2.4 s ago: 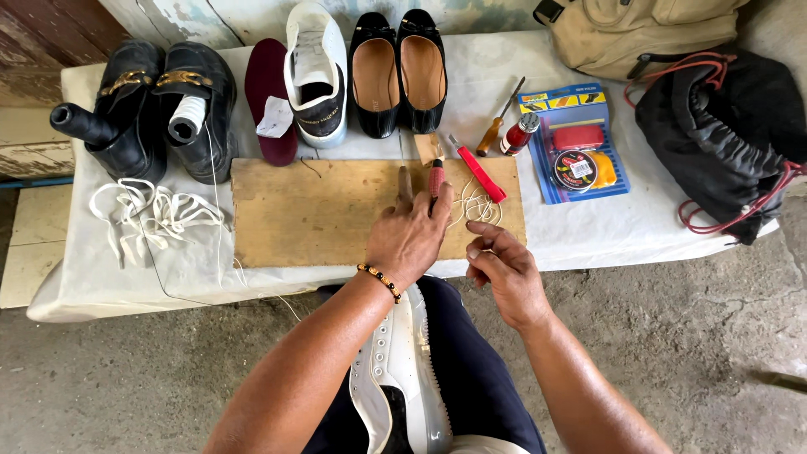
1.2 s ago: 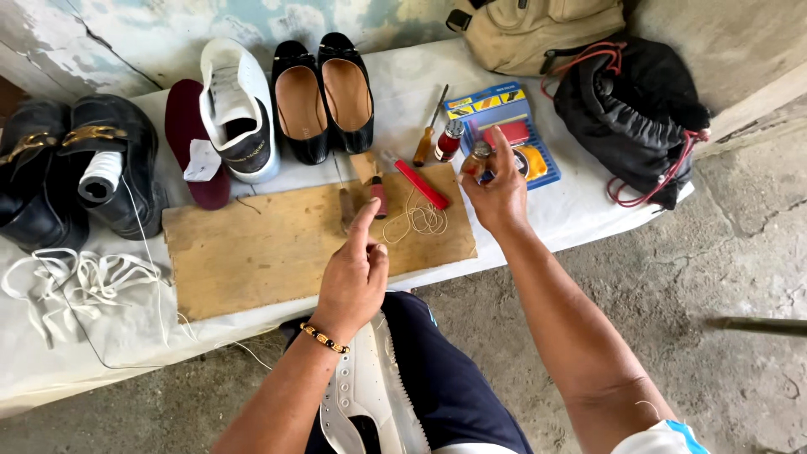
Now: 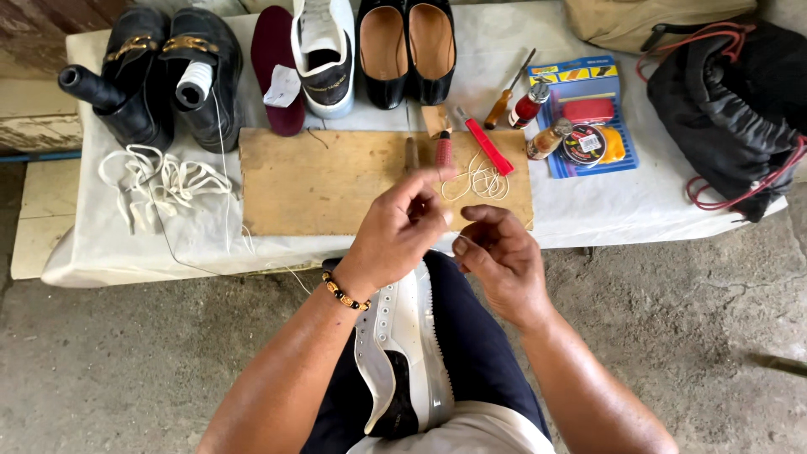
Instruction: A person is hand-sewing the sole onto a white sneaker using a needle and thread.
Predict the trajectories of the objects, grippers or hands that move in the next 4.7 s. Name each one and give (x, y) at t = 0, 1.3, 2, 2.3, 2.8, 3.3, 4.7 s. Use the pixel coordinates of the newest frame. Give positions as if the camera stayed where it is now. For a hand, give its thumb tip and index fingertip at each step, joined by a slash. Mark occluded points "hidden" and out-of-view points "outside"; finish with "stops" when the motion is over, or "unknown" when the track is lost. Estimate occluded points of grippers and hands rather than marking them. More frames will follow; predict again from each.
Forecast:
white stitching thread: (451, 232) (436, 240) (432, 228) (401, 207) (435, 286) (424, 307) (424, 307)
left hand: (441, 211)/(453, 172) (429, 222)/(429, 223) (430, 200)/(438, 200) (381, 199)/(387, 192) (407, 272)/(412, 265) (378, 349)/(360, 327) (423, 375)/(411, 345)
right hand: (457, 245)/(465, 212) (446, 235)/(445, 225) (445, 253)/(437, 209) (470, 248)/(459, 226) (516, 263)/(507, 243) (477, 316)/(462, 273) (466, 250)/(452, 234)

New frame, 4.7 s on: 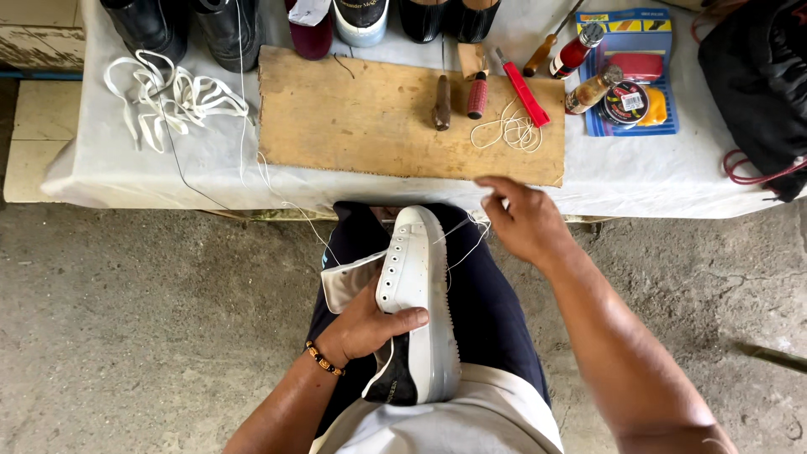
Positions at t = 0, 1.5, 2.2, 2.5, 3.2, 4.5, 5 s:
sewing awl with brown wooden handle: (443, 102) (468, 253) (468, 235) (487, 236) (483, 273) (459, 243) (450, 246)
left hand: (434, 317)/(422, 290) (424, 285)/(422, 277) stops
right hand: (487, 200)/(473, 183) (465, 264)/(457, 249) (456, 245)/(455, 238) (481, 254)/(477, 236) (480, 275)/(461, 255) (477, 246)/(456, 245) (473, 255)/(446, 249)

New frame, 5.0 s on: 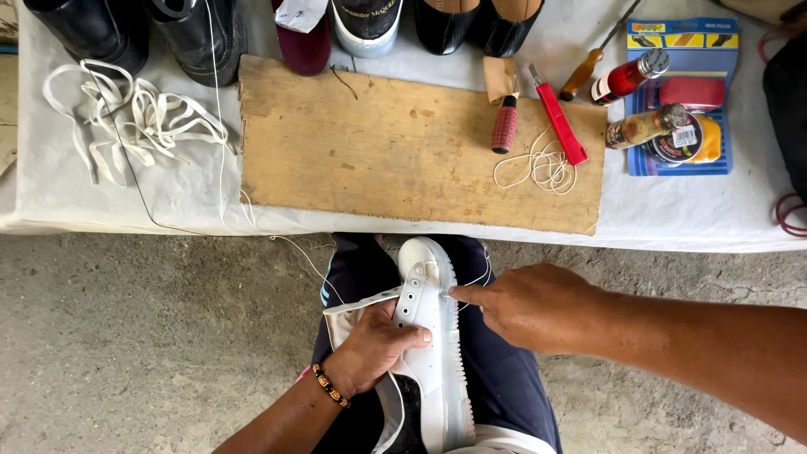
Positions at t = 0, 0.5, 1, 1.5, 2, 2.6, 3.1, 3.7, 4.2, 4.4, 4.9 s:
white sneaker with black heel, unlaced: (431, 347) (428, 349) (431, 365) (431, 362) (428, 366) (430, 361) (429, 357) stops
sewing awl with brown wooden handle: (462, 295) (468, 295) (466, 299) (474, 306) (474, 307) (470, 306) (468, 304) (465, 300) stops
white stitching thread: (480, 276) (480, 276) hidden hidden hidden (381, 370) (382, 348) (383, 392) (368, 353) (352, 344) (395, 339)
left hand: (430, 338)/(424, 327) (434, 326)/(431, 329) (385, 352)/(391, 349) (377, 344)/(384, 325) (417, 350)/(432, 312) (387, 385)/(393, 380) (379, 351)/(386, 340) (375, 395)/(379, 391) (369, 365)/(366, 343) (341, 370)/(341, 350) (388, 344)/(390, 337)
right hand: (487, 309)/(456, 294) (483, 308)/(463, 291) (464, 310)/(471, 304) (476, 307)/(475, 303) (472, 309)/(480, 305) (471, 307)/(477, 305) (465, 304)/(471, 302) stops

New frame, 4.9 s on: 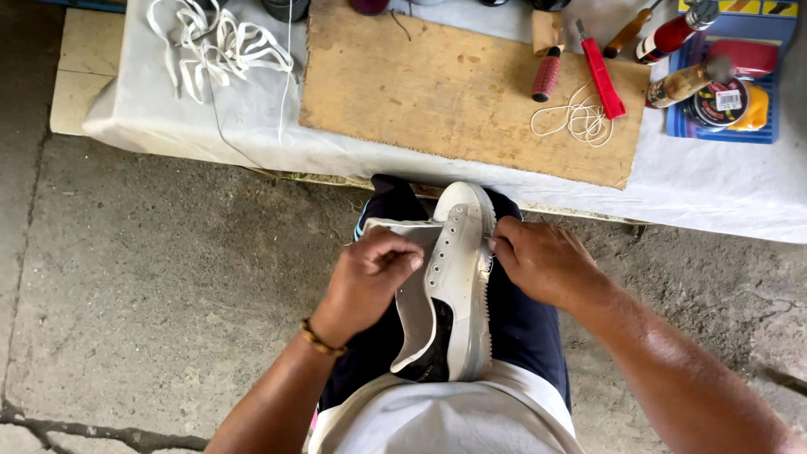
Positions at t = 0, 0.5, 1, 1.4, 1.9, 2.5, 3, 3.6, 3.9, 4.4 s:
sewing awl with brown wooden handle: (493, 242) (487, 243) (501, 237) (517, 264) (543, 284) (519, 242) (515, 239) (515, 245) (559, 281) (752, 314)
white stitching thread: (426, 256) (455, 244) (480, 234) (499, 227) (500, 232) (499, 237) (501, 234) (503, 239) (509, 234) (707, 249)
left hand: (418, 263)/(420, 258) (448, 249)/(455, 251) (457, 239)/(464, 244) (458, 249)/(458, 244) (384, 283)/(403, 276) (374, 271)/(378, 269) (371, 266)/(366, 280) (399, 259)/(396, 260) (424, 256)/(405, 230) (533, 218)/(543, 226)
right hand: (495, 242)/(499, 243) (486, 238)/(485, 234) (483, 242)/(506, 240) (491, 250)/(499, 259) (519, 241)/(506, 250) (517, 244)/(506, 239) (516, 237)/(507, 231) (519, 244)/(511, 242) (543, 250)/(521, 253) (748, 322)/(682, 273)

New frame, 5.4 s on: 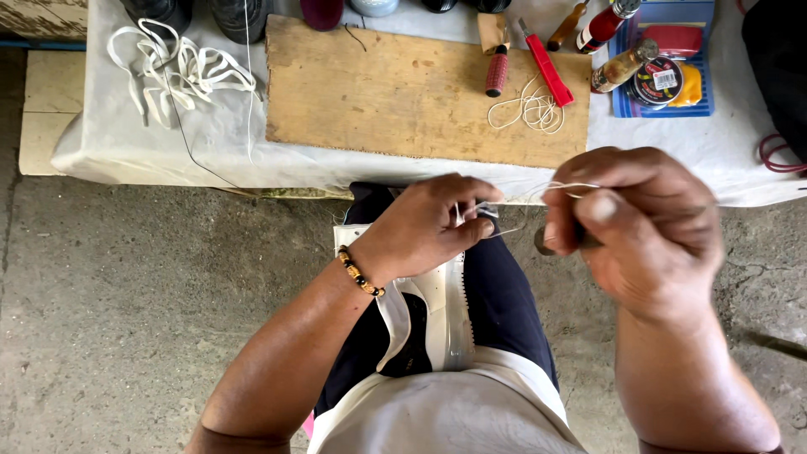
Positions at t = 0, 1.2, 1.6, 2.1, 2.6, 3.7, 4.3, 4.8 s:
white sneaker with black heel, unlaced: (435, 296) (434, 279) stops
sewing awl with brown wooden handle: (561, 236) (489, 227) (495, 263) (490, 219) (473, 232) (530, 226) (495, 258) (489, 252)
white stitching thread: (530, 199) (470, 220) (470, 226) (465, 224) (456, 227) (469, 219) stops
left hand: (484, 221)/(494, 200) (412, 250)/(407, 242) (428, 253)/(406, 233) (427, 245)/(407, 230) (396, 255)/(398, 242) (447, 249)/(441, 242) stops
right hand: (585, 196)/(571, 184) (487, 226)/(473, 196) (482, 225)/(474, 237) (487, 211)/(490, 214) (433, 241)/(468, 245) (520, 228)/(505, 215) (495, 256)/(477, 237) (499, 255)/(478, 239)

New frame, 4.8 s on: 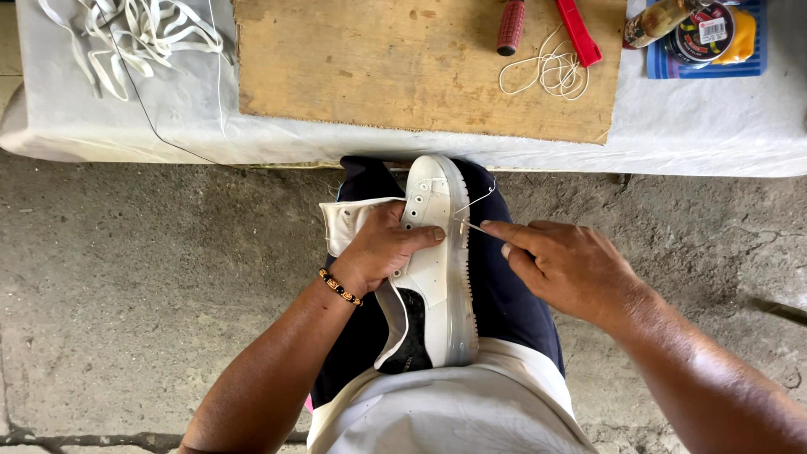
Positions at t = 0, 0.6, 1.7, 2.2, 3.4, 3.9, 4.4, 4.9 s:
sewing awl with brown wooden handle: (497, 238) (470, 218) (467, 218) (463, 221) (521, 247) (484, 218) (484, 219) (505, 231)
white stitching thread: (475, 199) (475, 199) (396, 233) (484, 192) (480, 221) (465, 212) (469, 216) (479, 220)
left hand: (448, 234)/(439, 222) (440, 237)/(434, 226) (388, 228)/(394, 223) (398, 237)/(405, 240) (410, 235)/(398, 241) (313, 228)/(302, 247) (408, 250)/(393, 229) (415, 237)/(400, 216)
right hand: (508, 242)/(485, 222) (493, 218)/(466, 210) (470, 219)/(472, 223) (465, 223)/(455, 214) (513, 223)/(500, 250) (489, 227)/(476, 216) (488, 221)/(476, 216) (510, 229)/(493, 231)

